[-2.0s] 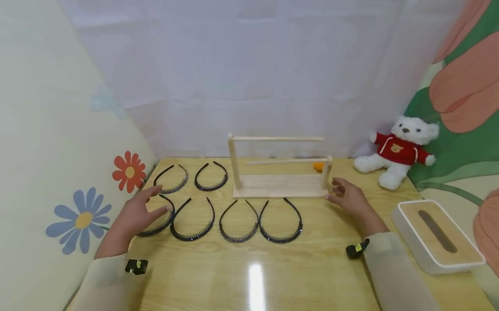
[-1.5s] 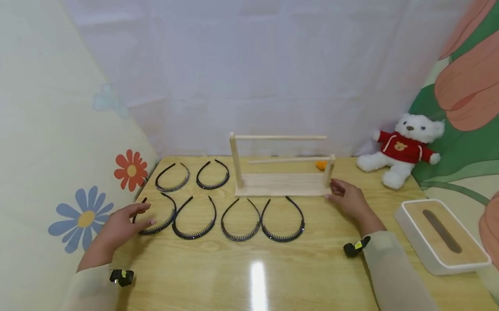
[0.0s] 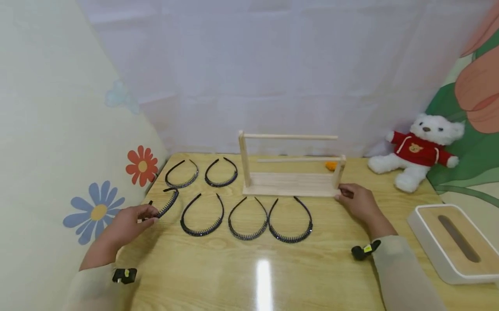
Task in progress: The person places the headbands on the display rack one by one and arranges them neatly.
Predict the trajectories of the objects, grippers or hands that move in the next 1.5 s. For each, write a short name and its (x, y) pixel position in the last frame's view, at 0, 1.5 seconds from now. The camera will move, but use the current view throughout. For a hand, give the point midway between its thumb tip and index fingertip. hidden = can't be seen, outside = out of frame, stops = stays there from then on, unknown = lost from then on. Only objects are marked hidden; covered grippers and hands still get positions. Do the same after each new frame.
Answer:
black toothed headband: (163, 204) (180, 143)
left hand: (145, 217) (155, 134)

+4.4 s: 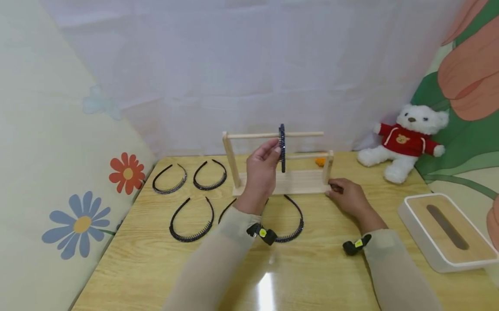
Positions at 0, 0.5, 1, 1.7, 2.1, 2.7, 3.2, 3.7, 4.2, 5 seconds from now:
black toothed headband: (282, 147) (305, 144) (310, 147) stops
black toothed headband: (192, 220) (192, 220) (192, 220) (192, 220) (192, 220) (192, 220) (192, 220) (192, 220) (188, 218) (184, 191)
left hand: (264, 144) (287, 141) (293, 142) (295, 143) (295, 143) (273, 148) (210, 189) (178, 230) (166, 235) (164, 183)

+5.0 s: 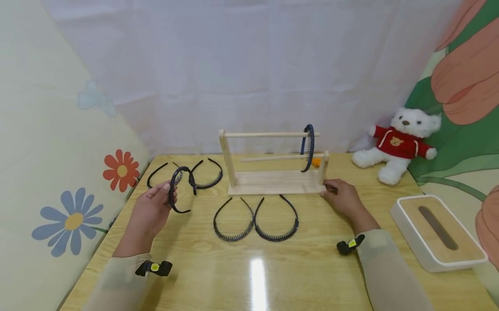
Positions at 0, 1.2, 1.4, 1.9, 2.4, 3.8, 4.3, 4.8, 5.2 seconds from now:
black toothed headband: (181, 188) (220, 112) (233, 116) (261, 135) (279, 143) (294, 148) stops
left hand: (159, 181) (190, 101) (206, 109) (240, 131) (260, 140) (277, 145) stops

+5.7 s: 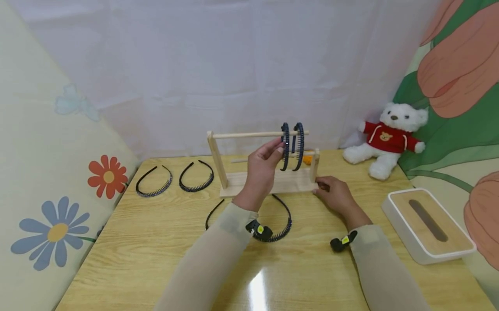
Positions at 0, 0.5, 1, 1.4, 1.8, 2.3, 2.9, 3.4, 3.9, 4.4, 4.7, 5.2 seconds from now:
blue rhinestone headband: (216, 213) (216, 213) (216, 213) (216, 213) (216, 213) (219, 223) (203, 227) (180, 210) (152, 180) (160, 133) (167, 114) (197, 108)
left hand: (265, 143) (265, 144) (254, 152) (227, 193) (209, 223) (199, 236) (188, 229) (170, 198) (150, 172) (144, 125) (146, 109) (177, 104)

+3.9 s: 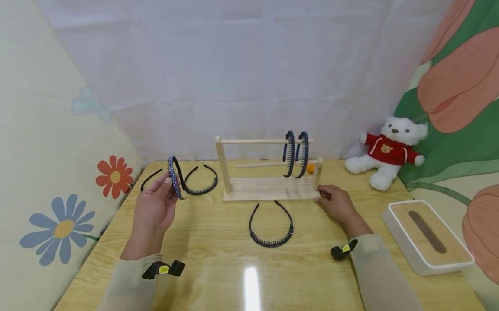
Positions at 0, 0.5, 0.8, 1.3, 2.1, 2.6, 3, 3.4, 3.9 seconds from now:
blue rhinestone headband: (176, 177) (179, 135) (186, 118) (214, 113) (261, 140) (268, 147) (272, 150) (275, 152) (274, 154)
left hand: (158, 172) (157, 128) (161, 113) (190, 109) (242, 139) (249, 144) (255, 147) (257, 149) (257, 150)

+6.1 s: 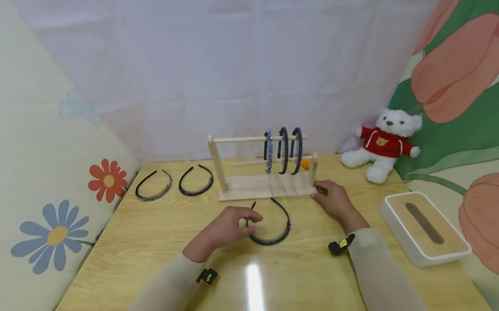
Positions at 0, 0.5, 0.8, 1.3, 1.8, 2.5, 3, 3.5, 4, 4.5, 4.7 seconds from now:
black toothed headband: (268, 222) (269, 222) (269, 221) (260, 224) (222, 208) (173, 164) (170, 125) (205, 119) (223, 138) (233, 148) (239, 150)
left hand: (245, 222) (245, 238) (242, 238) (234, 237) (204, 203) (150, 162) (143, 126) (180, 122) (200, 139) (212, 150) (219, 152)

